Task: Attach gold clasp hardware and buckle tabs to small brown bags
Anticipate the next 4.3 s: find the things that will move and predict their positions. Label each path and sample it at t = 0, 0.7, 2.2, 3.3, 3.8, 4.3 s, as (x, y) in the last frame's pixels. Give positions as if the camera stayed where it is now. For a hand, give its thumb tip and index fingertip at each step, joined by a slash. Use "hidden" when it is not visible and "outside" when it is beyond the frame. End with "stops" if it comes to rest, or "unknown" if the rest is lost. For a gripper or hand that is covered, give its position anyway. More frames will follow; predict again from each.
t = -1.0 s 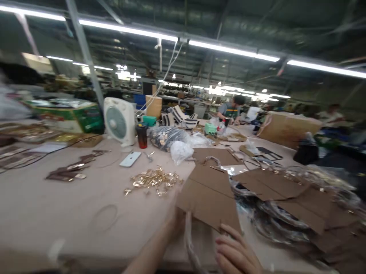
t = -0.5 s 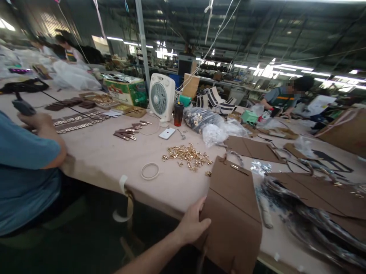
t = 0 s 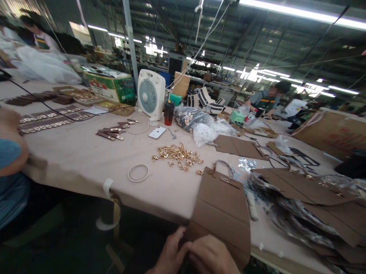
thin white tape roll: (138, 173) (138, 173) (165, 177) (191, 193) (186, 202) (147, 163)
gold twist clasp: (200, 173) (197, 171) (193, 187) (201, 209) (196, 218) (211, 197)
left hand: (190, 243)/(192, 234) (181, 248)/(180, 233) (166, 188)/(166, 188) (193, 210)/(200, 209) (193, 216)/(193, 228) (156, 170)/(161, 164)

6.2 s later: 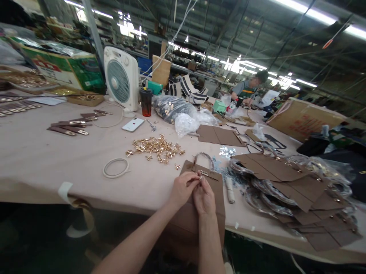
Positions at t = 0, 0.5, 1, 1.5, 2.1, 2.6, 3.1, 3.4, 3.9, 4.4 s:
gold twist clasp: (198, 177) (197, 179) (199, 177) (201, 183) (211, 185) (211, 184) (205, 183) (206, 187) (205, 186) (206, 191)
left hand: (197, 181)/(200, 180) (196, 181)/(200, 179) (198, 181)/(196, 174) (201, 187)/(200, 178) (204, 192)/(206, 178) (208, 196)/(210, 187) (203, 186)/(205, 181) (204, 188)/(205, 183) (203, 189)/(206, 186) (206, 193)/(210, 188)
right hand: (203, 179)/(201, 174) (201, 179)/(201, 176) (207, 180)/(205, 175) (204, 186)/(202, 182) (215, 185)/(213, 182) (216, 187)/(216, 184) (204, 193)/(202, 189) (204, 193)/(202, 192) (208, 191)/(207, 190) (210, 194)/(210, 194)

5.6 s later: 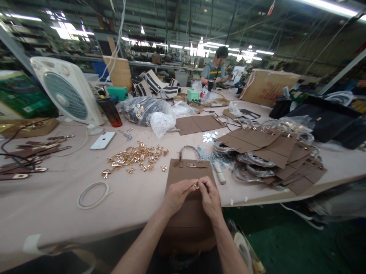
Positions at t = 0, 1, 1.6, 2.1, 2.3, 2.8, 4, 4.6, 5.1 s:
brown bag panel with handles: (189, 209) (189, 209) (189, 209) (189, 209) (189, 209) (185, 204) (183, 200) (180, 200) (180, 202)
gold twist clasp: (196, 186) (198, 186) (210, 180) hidden hidden hidden (194, 172) stops
left hand: (194, 189)/(199, 182) (193, 189)/(195, 175) (201, 183)/(202, 172) (205, 191)/(206, 180) (205, 192)/(206, 183) (179, 177)/(173, 167) (176, 165)/(185, 167) stops
right hand: (201, 183)/(199, 188) (201, 185)/(198, 180) (212, 180)/(212, 176) (196, 165)/(196, 163) (193, 165)/(192, 164) (194, 165)/(191, 165) (193, 165)/(191, 163) (193, 164)/(189, 162) (193, 167)/(188, 162)

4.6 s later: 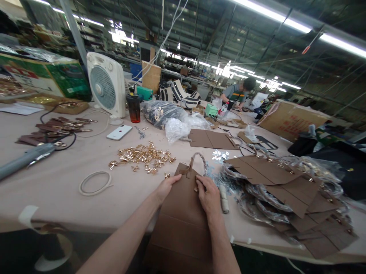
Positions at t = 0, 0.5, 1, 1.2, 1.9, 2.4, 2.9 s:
brown bag panel with handles: (183, 221) (182, 223) (182, 225) (178, 226) (174, 242) (179, 231) (182, 220)
gold twist clasp: (196, 189) (194, 190) (194, 193) (194, 194) (193, 199) (191, 194) (190, 188)
left hand: (181, 177)/(190, 181) (181, 177)/(189, 181) (182, 179)/(187, 182) (184, 184)/(186, 177) (179, 185)/(179, 184) (179, 184)/(179, 184) (180, 187)/(180, 187)
right hand: (200, 182)/(196, 178) (198, 185)/(194, 177) (201, 197)/(193, 178) (199, 195)/(193, 181) (204, 192)/(206, 183) (166, 168)/(162, 163) (163, 160)/(161, 161)

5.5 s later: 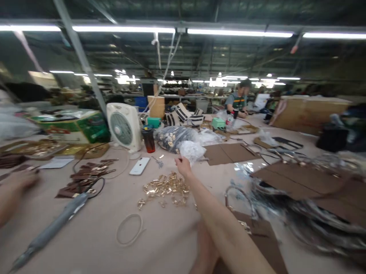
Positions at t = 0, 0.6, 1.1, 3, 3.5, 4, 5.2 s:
brown bag panel with handles: hidden (230, 260) (238, 272) hidden hidden hidden outside
small gold metal fitting: (177, 159) (224, 180) (214, 211) hidden hidden hidden hidden
small gold metal fitting: hidden hidden hidden (172, 176) (164, 173) (184, 151) (255, 234)
right hand: (175, 157)/(175, 160) (227, 183)/(227, 177) (218, 218)/(216, 213) (173, 175)/(171, 176) (167, 177)/(164, 179) (186, 155)/(184, 154) (260, 240)/(253, 233)

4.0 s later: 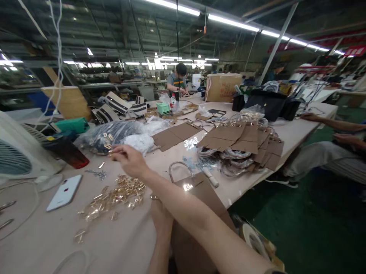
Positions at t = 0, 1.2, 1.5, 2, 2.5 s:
brown bag panel with handles: hidden (198, 232) (198, 233) (201, 232) (200, 244)
small gold metal fitting: (111, 154) (200, 193) (202, 190) (205, 186) (196, 186)
right hand: (115, 156)/(113, 157) (203, 194)/(200, 192) (199, 192)/(194, 188) (204, 179)/(201, 175) (197, 188)/(195, 183)

